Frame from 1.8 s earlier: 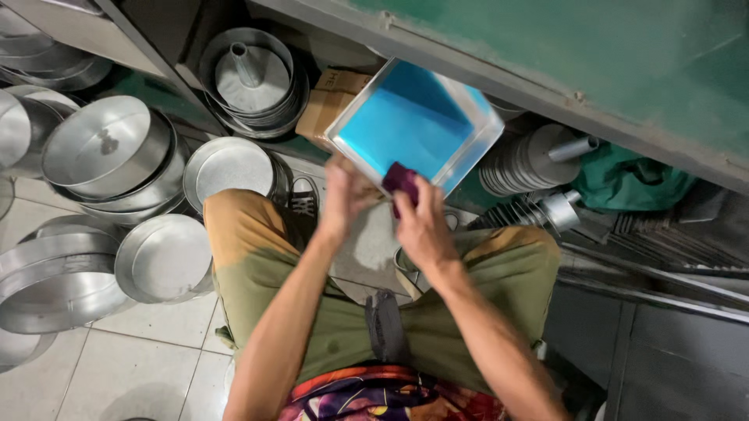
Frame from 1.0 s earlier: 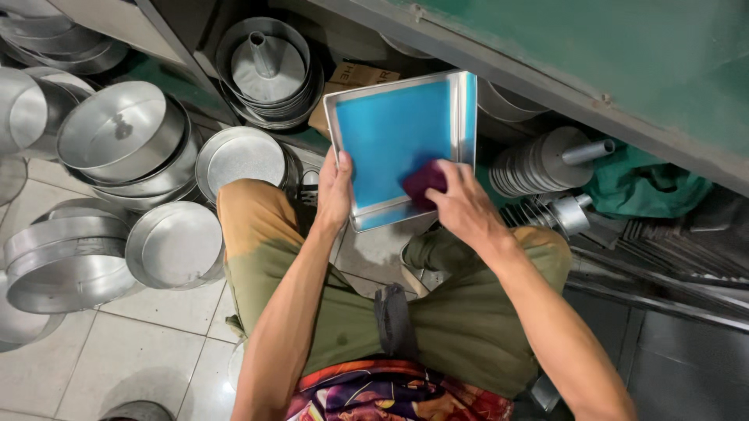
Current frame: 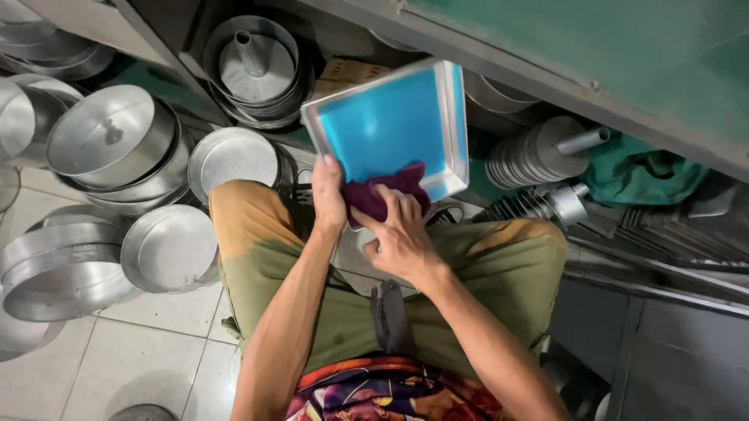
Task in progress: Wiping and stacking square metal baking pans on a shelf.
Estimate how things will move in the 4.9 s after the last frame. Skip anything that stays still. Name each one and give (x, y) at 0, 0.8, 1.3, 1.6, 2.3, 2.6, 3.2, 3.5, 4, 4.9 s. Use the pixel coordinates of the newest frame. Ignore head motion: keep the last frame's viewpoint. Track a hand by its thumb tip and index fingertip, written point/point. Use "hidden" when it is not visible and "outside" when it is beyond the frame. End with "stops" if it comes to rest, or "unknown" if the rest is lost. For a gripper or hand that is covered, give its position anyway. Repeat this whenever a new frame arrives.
square metal pan with blue inside: (386, 138) (391, 146) (388, 145) (401, 151) (397, 156) (386, 163) (414, 173) (387, 158) (407, 176) (406, 180)
maroon cloth: (384, 194) (382, 201) (417, 137) (380, 140) (421, 121) (396, 200) (473, 182) (517, 172) (402, 147) (444, 114)
left hand: (333, 156)/(345, 144) (342, 157)/(355, 153) (342, 150)/(349, 140) (344, 160)/(364, 161) (348, 159)/(362, 164) (346, 148)/(351, 163) (343, 145)/(375, 157) (315, 153)/(344, 169) (336, 167)/(366, 192) (351, 169)/(363, 199)
right hand: (376, 248)/(357, 220) (374, 255)/(358, 230) (392, 171)/(393, 135) (370, 179)/(362, 159) (419, 158)/(410, 131) (387, 245)/(400, 219) (479, 173)/(461, 171) (553, 175)/(546, 170) (361, 168)/(363, 132) (452, 113)/(450, 113)

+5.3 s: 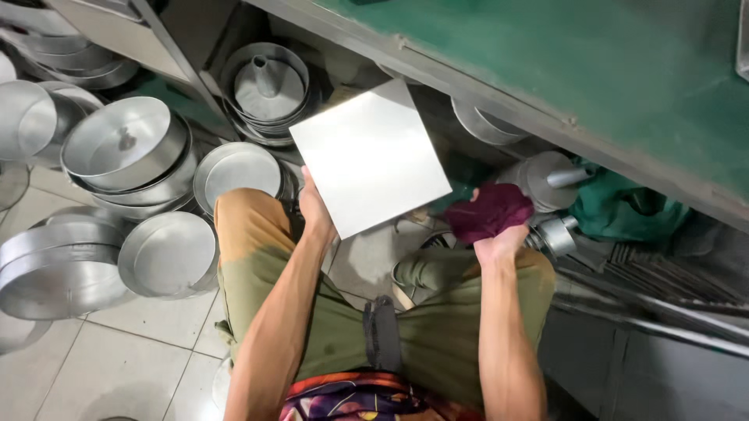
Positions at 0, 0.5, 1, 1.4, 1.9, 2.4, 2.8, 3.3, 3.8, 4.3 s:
square metal pan with blue inside: (371, 158) (394, 188) (384, 194) (383, 211) (393, 204) (377, 203) (388, 198) (374, 208) (407, 200) (383, 206)
maroon cloth: (488, 212) (447, 150) (420, 172) (397, 189) (474, 218) (429, 181) (504, 187) (401, 215) (483, 210) (434, 197)
left hand: (310, 175)/(335, 182) (325, 178)/(347, 209) (364, 205)/(351, 228) (377, 213)/(368, 223) (338, 179)/(350, 192) (321, 180)/(326, 216) (330, 176)/(333, 216) (340, 184)/(338, 219) (332, 168)/(352, 183) (343, 175)/(339, 210)
right hand: (506, 194)/(496, 189) (467, 146)/(468, 125) (424, 168)/(411, 157) (388, 200)/(374, 188) (457, 201)/(460, 203) (432, 188)/(415, 177) (536, 184)/(544, 164) (403, 196)/(398, 197) (472, 187)/(471, 181) (411, 192)/(404, 181)

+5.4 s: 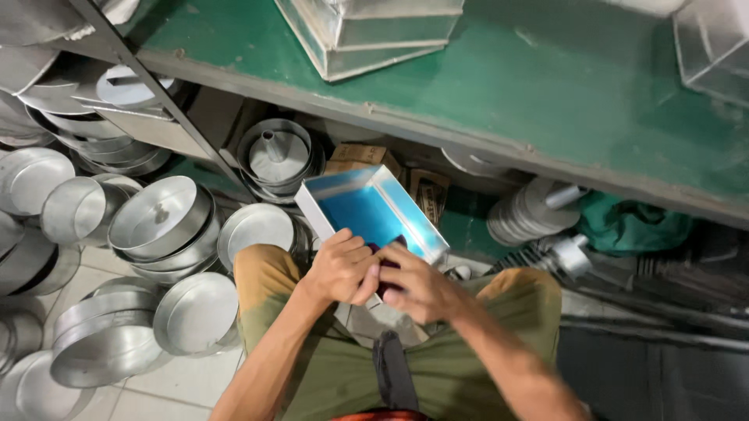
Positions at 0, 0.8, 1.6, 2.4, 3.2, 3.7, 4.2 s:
square metal pan with blue inside: (370, 220) (389, 218) (375, 203) (394, 219) (391, 211) (370, 217) (503, 206)
maroon cloth: (382, 267) (464, 219) (460, 217) (382, 254) (380, 254) (435, 271) (503, 292)
left hand: (379, 276)/(365, 281) (315, 201)/(349, 207) (298, 228)/(321, 222) (365, 244)/(351, 218) (362, 251)/(352, 213) (329, 245)/(323, 239) (420, 277)/(398, 197)
right hand: (384, 302)/(375, 298) (479, 221)/(482, 207) (489, 220)/(475, 211) (392, 273)/(390, 276) (392, 269)/(377, 273) (417, 284)/(422, 254) (521, 288)/(562, 266)

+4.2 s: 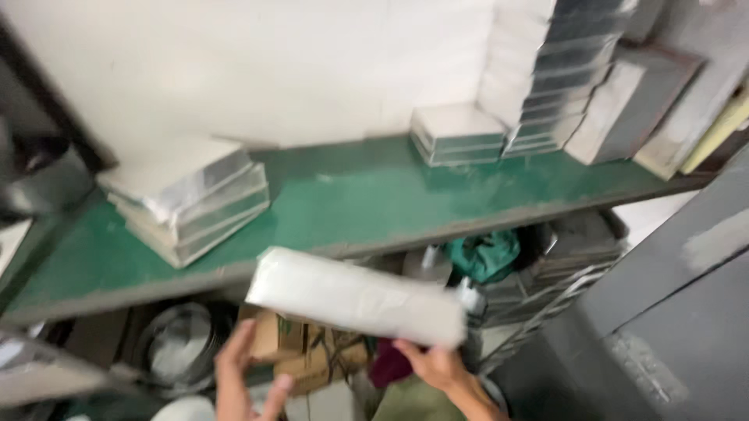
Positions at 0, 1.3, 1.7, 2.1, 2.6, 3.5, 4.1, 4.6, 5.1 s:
square metal pan with blue inside: (356, 297) (459, 115) (459, 116) (460, 112) (460, 113) (456, 121) stops
maroon cloth: (390, 363) (482, 154) (482, 161) (487, 168) (480, 171) (489, 167) (489, 176) (485, 180) (483, 182)
left hand: (285, 385)/(247, 332) (444, 142)/(419, 135) (449, 146)/(427, 143) (447, 143)/(424, 135) (448, 146)/(426, 132) (438, 130)/(424, 137) (435, 134)/(422, 138) (445, 154)/(420, 139) (443, 159)/(423, 146)
right hand: (399, 351)/(418, 318) (493, 138)/(508, 139) (492, 143)/(501, 135) (493, 150)/(508, 134) (486, 153)/(509, 133) (501, 120)/(510, 136) (502, 140)/(508, 146) (498, 146)/(506, 145) (494, 149)/(506, 136)

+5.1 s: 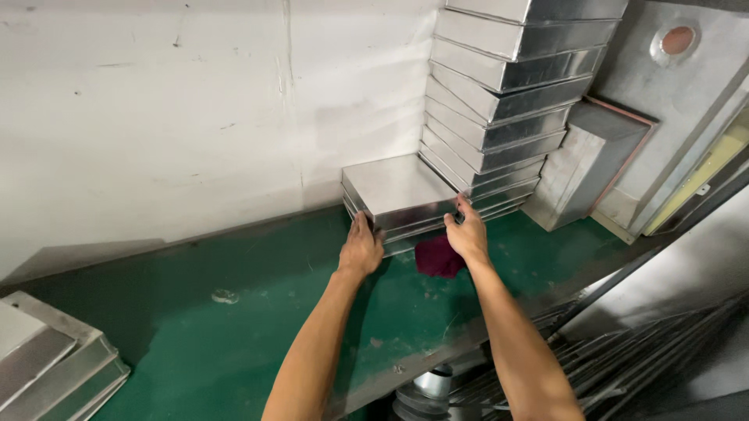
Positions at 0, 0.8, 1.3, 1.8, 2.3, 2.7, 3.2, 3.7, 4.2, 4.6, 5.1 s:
maroon cloth: (438, 257) (267, 347) (112, 367) (102, 358) (123, 343) (138, 342) (146, 345) (92, 392) (120, 359) (129, 358) (140, 351)
square metal pan with blue inside: (26, 344) (26, 344) (26, 344) outside outside outside outside outside outside outside outside
stack of square metal pans: (73, 374) (73, 374) (73, 374) (73, 374) (51, 384) (56, 394) (50, 409) outside stops
left hand: (387, 235)/(363, 216) (151, 415)/(147, 386) outside outside outside outside outside outside outside outside outside
right hand: (448, 219)/(460, 200) (263, 279)/(267, 288) (39, 307)/(98, 311) outside/(105, 311) (55, 328)/(113, 312) (66, 305)/(127, 314) (62, 311)/(137, 311) outside/(72, 352) (43, 313)/(83, 346) (21, 323)/(112, 323) (50, 306)/(122, 321)

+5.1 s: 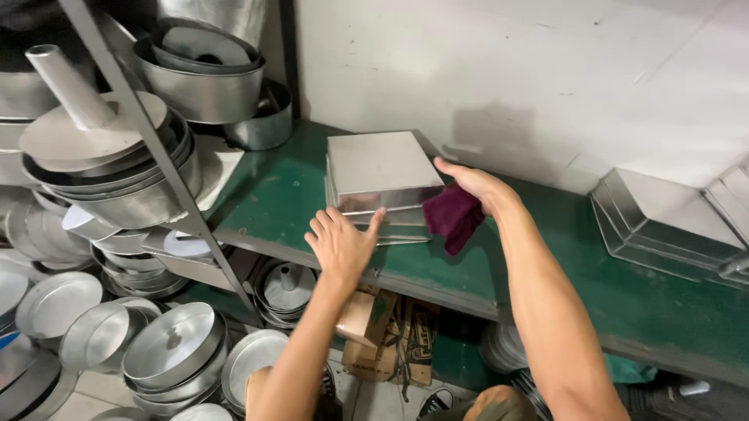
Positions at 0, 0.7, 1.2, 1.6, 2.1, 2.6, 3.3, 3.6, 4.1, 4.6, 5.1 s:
maroon cloth: (452, 218) (419, 224) (409, 219) (401, 169) (410, 140) (518, 374) (431, 407) outside (396, 392) (403, 380) hidden
square metal pan with blue inside: (383, 171) (352, 162) (353, 162) (358, 134) (390, 47) (499, 229) (382, 352) (375, 335) (384, 322) (399, 320) (393, 364)
stack of square metal pans: (380, 222) (338, 208) (334, 210) (340, 194) (356, 185) (365, 227) stops
left hand: (388, 221)/(339, 225) (392, 251)/(389, 219) (396, 235)/(389, 234) (396, 233)/(397, 226) (391, 231)/(399, 221) (333, 332)/(325, 313) (351, 380)/(340, 380) (355, 378)/(350, 382) (377, 402)/(359, 419) (364, 412)/(356, 416) (344, 358)/(365, 361)
right hand: (436, 164)/(443, 194) (404, 177)/(401, 211) (394, 177)/(400, 205) (399, 125)/(393, 152) (420, 115)/(409, 110) (533, 314)/(526, 309) (433, 385)/(422, 384) (407, 368)/(407, 381) (407, 353)/(408, 351) (409, 356)/(412, 363) (443, 383)/(446, 351)

